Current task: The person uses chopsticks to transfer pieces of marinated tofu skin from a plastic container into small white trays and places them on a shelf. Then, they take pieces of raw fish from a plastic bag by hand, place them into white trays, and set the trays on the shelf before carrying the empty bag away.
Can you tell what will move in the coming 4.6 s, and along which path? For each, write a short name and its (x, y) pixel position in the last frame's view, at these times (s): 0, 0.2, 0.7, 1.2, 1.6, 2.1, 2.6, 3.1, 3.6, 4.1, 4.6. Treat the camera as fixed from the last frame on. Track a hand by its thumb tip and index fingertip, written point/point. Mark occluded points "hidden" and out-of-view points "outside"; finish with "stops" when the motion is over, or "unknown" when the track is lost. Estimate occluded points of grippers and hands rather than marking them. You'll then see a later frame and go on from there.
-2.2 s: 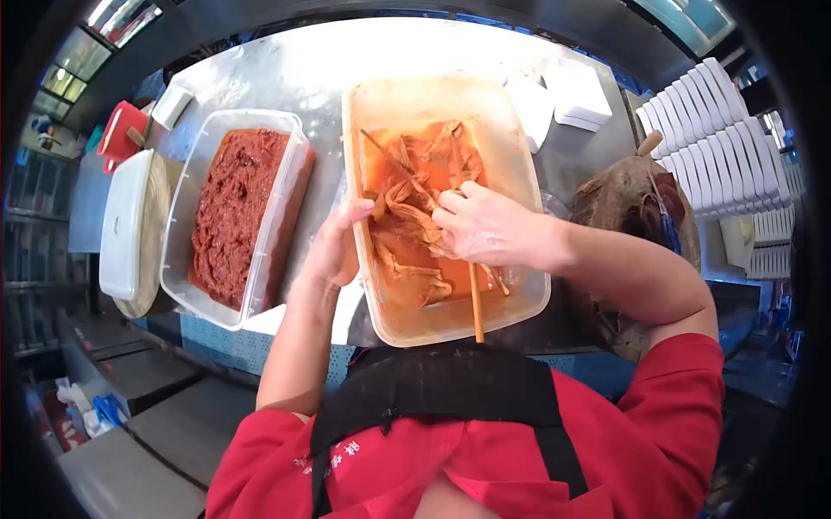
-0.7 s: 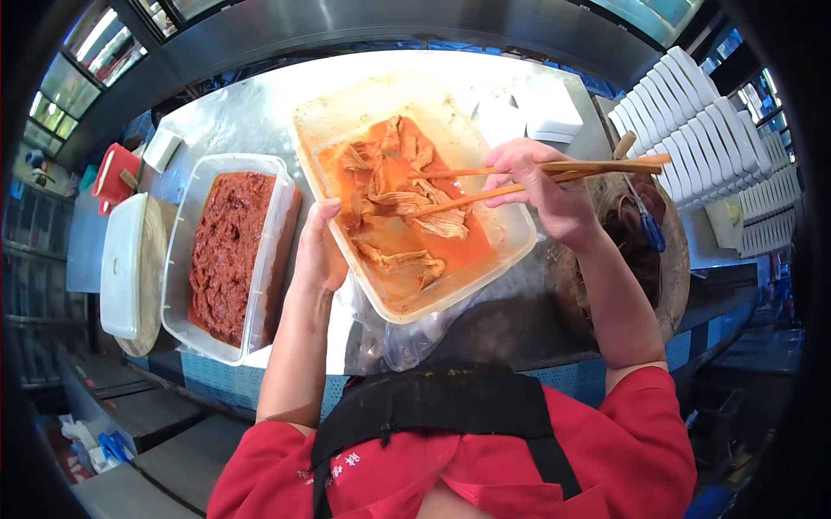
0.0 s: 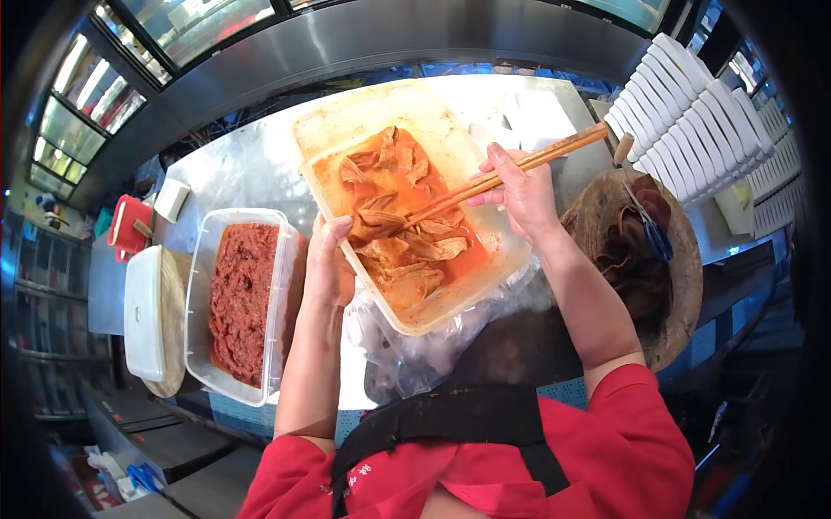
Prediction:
translucent plastic container with orange marinade: (409, 205) (408, 190) (412, 154) (367, 156) (356, 153) (355, 145) (486, 195) (678, 358) (724, 366) (737, 271) (696, 226)
pair of long wooden chopsticks: (506, 175) (520, 164) (583, 108) (575, 162) (542, 174) (566, 149) (607, 242) (715, 424) (747, 415) (773, 312) (755, 251)
bunch of marinated tofu skin: (383, 221) (385, 193) (436, 86) (486, 130) (490, 152) stops
bunch of marinated tofu skin: hidden hidden (417, 118) (417, 118) (417, 118) (417, 118) (474, 147) (745, 395) (747, 398) (772, 296) (767, 244)
left hand: (343, 218)/(352, 198) (343, 202)/(349, 182) (353, 146)/(366, 146) (313, 152)/(334, 143) (302, 155)/(320, 146) (297, 162)/(317, 147) (423, 234)/(440, 195) (671, 396)/(670, 355) (732, 351)/(725, 353) (744, 252)/(738, 253) (714, 217)/(702, 212)
right hand: (492, 148)/(484, 166) (523, 133)/(508, 150) (609, 83)/(580, 91) (583, 142)/(565, 147) (547, 159)/(539, 165) (579, 127)/(564, 134) (592, 193)/(578, 170) (726, 402)/(726, 389) (752, 406)/(750, 400) (772, 300)/(767, 294) (755, 247)/(753, 245)

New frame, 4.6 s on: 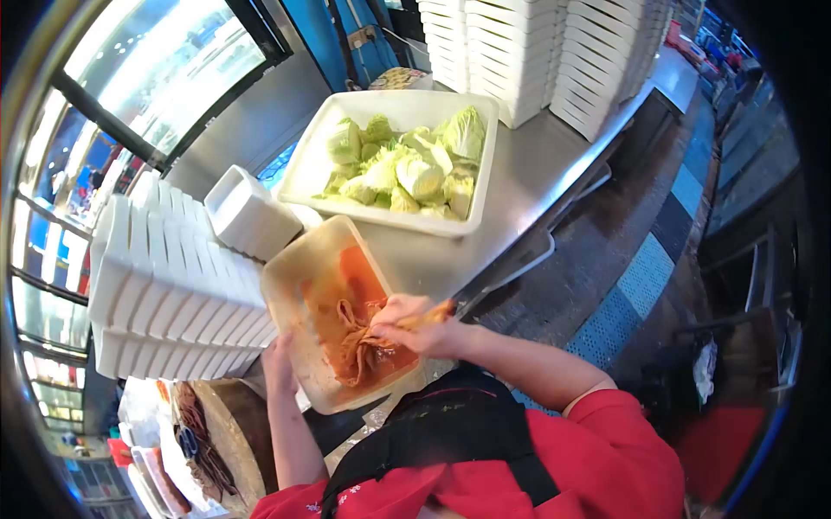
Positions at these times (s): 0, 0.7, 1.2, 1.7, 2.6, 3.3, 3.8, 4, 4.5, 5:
translucent plastic container with orange marinade: (340, 314) (323, 287) (344, 317) (354, 380) (247, 445) (223, 457) (232, 461) stops
pair of long wooden chopsticks: (413, 322) (415, 334) (399, 281) (357, 453) (206, 488) (190, 511) (196, 518) outside hidden outside
small white square tray: (167, 356) (167, 356) (167, 356) (167, 356) (167, 356) (173, 353) (154, 435) (164, 462) (183, 481) (180, 480)
pale green cabbage leaf: hidden (424, 155) (273, 369) (248, 475) (147, 385) (162, 352) (153, 437) (163, 464) (182, 484) (182, 488)
bunch of marinated tofu skin: (357, 343) (340, 340) (330, 338) (319, 448) (211, 475) (177, 477) (186, 493) (184, 501) (148, 498) (157, 518)
left hand: (287, 334)/(289, 326) (433, 144)/(425, 146) (267, 365)/(268, 364) (246, 477)/(244, 466) (143, 385)/(141, 377) (162, 354)/(163, 359) (140, 441)/(143, 432) (148, 463)/(146, 458) (169, 480)/(166, 469) (170, 487)/(163, 470)
right hand: (381, 332)/(377, 329) (397, 312)/(391, 322) (382, 281)/(382, 281) (373, 419)/(373, 408) (210, 477)/(216, 475) (193, 499)/(201, 496) (195, 506)/(205, 504) outside unknown

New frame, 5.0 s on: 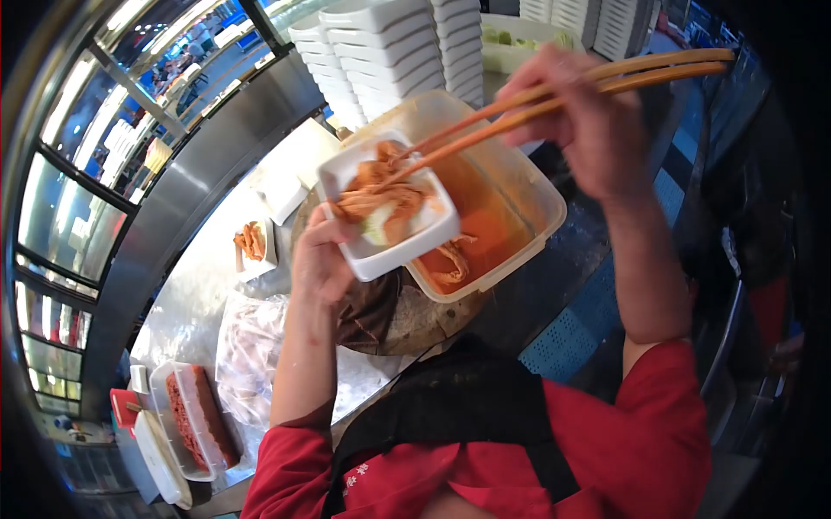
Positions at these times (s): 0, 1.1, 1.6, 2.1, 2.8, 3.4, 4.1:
translucent plastic container with orange marinade: (474, 201) (474, 201) (474, 201) (474, 201) (474, 201) (403, 202) (366, 210)
pair of long wooden chopsticks: (552, 104) (522, 48) (534, 151) (531, 157) (344, 146) (387, 227) (387, 227)
small white square tray: (388, 205) (347, 216) (325, 246) (314, 261) (326, 263) (231, 262) (252, 241)
pale green cabbage leaf: (383, 226) (343, 238) hidden hidden hidden hidden hidden
bunch of marinated tofu skin: (384, 192) (340, 207) (321, 242) (309, 260) (316, 261) (228, 260) (246, 240)
left hand: (345, 237)/(344, 199) (310, 247)/(306, 209) (292, 282)/(291, 237) (284, 298)/(279, 252) (295, 307)/(288, 259) (214, 276)/(215, 259) (233, 253)/(234, 235)
right hand: (544, 63)/(517, 82) (584, 2)/(557, 17) (503, 142)/(487, 147) (507, 142)/(505, 153) (330, 125)/(323, 128) (355, 172)/(327, 174) (256, 237)/(263, 243)

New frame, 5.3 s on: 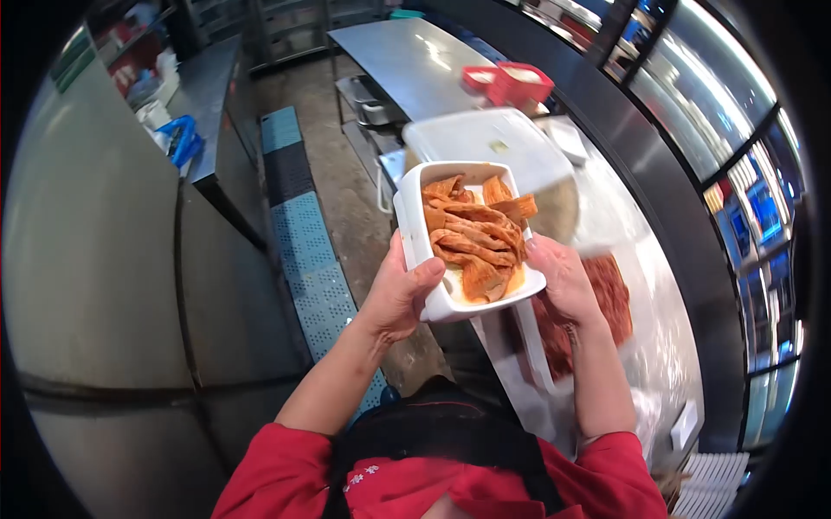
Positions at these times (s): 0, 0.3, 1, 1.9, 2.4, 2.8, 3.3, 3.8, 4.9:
small white square tray: (457, 256) (350, 133) (296, 36) (358, 14) (377, 9) (410, 8) (463, 20) (525, 43) (676, 184)
small white square tray: (473, 239) (355, 114) (297, 32) (332, 6) (381, 5) (413, 5) (476, 13) (529, 41) (683, 182)
bunch of marinated tofu skin: (475, 234) (355, 112) (298, 32) (332, 7) (380, 5) (412, 5) (476, 13) (529, 41) (683, 182)
left hand: (440, 259)/(428, 218) (313, 123)/(332, 121) (273, 40)/(286, 39) (321, 7)/(328, 12) outside/(382, 8) outside/(413, 8) (473, 6)/(480, 18) (528, 33)/(533, 46) (679, 167)/(683, 186)
right hand: (529, 241)/(507, 237) (398, 105)/(388, 112) (309, 23)/(313, 27) (339, 4)/(346, 5) (384, 5)/(395, 12) (421, 33)/(431, 35) (445, 43)/(450, 44) (468, 50)/(468, 53) (630, 177)/(628, 182)

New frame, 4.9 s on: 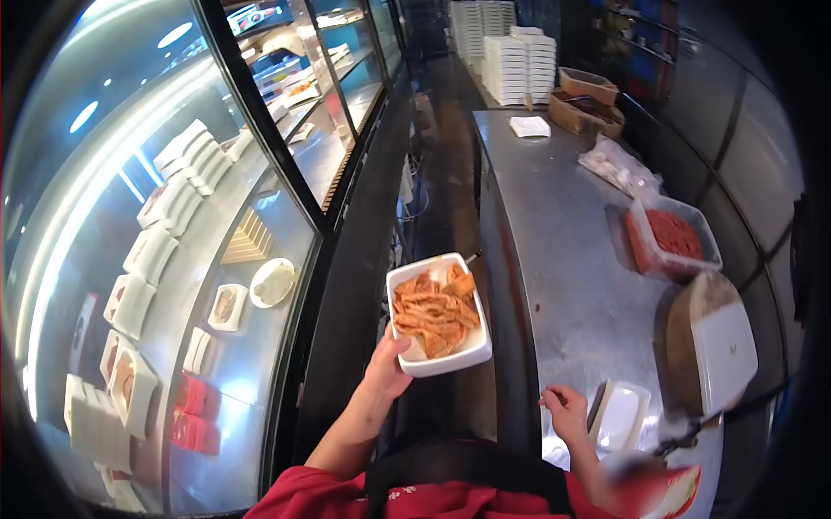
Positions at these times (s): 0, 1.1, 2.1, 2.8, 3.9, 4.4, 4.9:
small white square tray: (444, 324) hidden (296, 86) hidden hidden hidden hidden
small white square tray: (436, 311) (416, 70) (292, 78) hidden hidden hidden hidden
bunch of marinated tofu skin: (435, 310) (416, 68) (273, 94) hidden hidden hidden hidden
clear plastic bag of raw fish: (619, 169) (619, 169) (619, 169) (619, 169) (592, 164) (592, 167) (584, 160)
left hand: (408, 341)/(416, 310) (416, 80)/(404, 84) (374, 117)/(359, 114) (471, 93)/(470, 89) (587, 147)/(593, 146) (582, 145)/(590, 145) (579, 129)/(581, 129)
right hand: (547, 394)/(546, 390) (438, 75)/(434, 76) (296, 73)/(298, 81) (525, 106)/(528, 108) (579, 149)/(589, 149) (585, 162)/(596, 160) (574, 158)/(585, 160)

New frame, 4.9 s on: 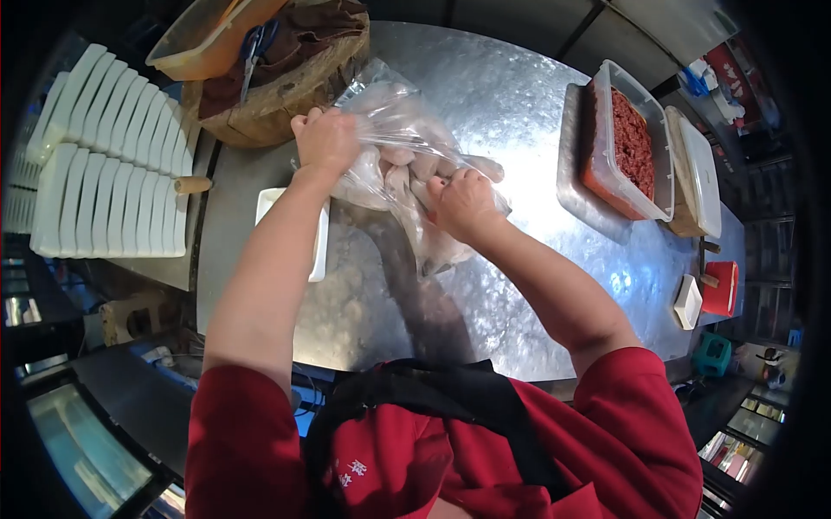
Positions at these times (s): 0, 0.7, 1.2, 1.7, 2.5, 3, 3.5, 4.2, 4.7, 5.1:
small white square tray: (291, 234) (310, 260) (376, 288) (334, 309) outside outside outside outside outside outside
clear plastic bag of raw fish: (409, 162) (383, 162) (383, 162) (383, 162) (383, 162) (383, 162) hidden hidden hidden hidden
pale raw fish pieces: hidden (458, 202) (381, 295) (329, 311) outside outside outside outside outside outside
left hand: (355, 137)/(355, 131) (295, 290)/(290, 261) (361, 329)/(351, 285) (335, 353)/(314, 309) outside outside outside outside outside outside
right hand: (438, 209)/(445, 183) (470, 204)/(450, 195) (411, 254)/(408, 232) (458, 213)/(446, 181) outside (278, 436)/(271, 430) (290, 427)/(284, 422) (300, 430)/(296, 426) (300, 418)/(296, 411) (297, 396)/(293, 387)

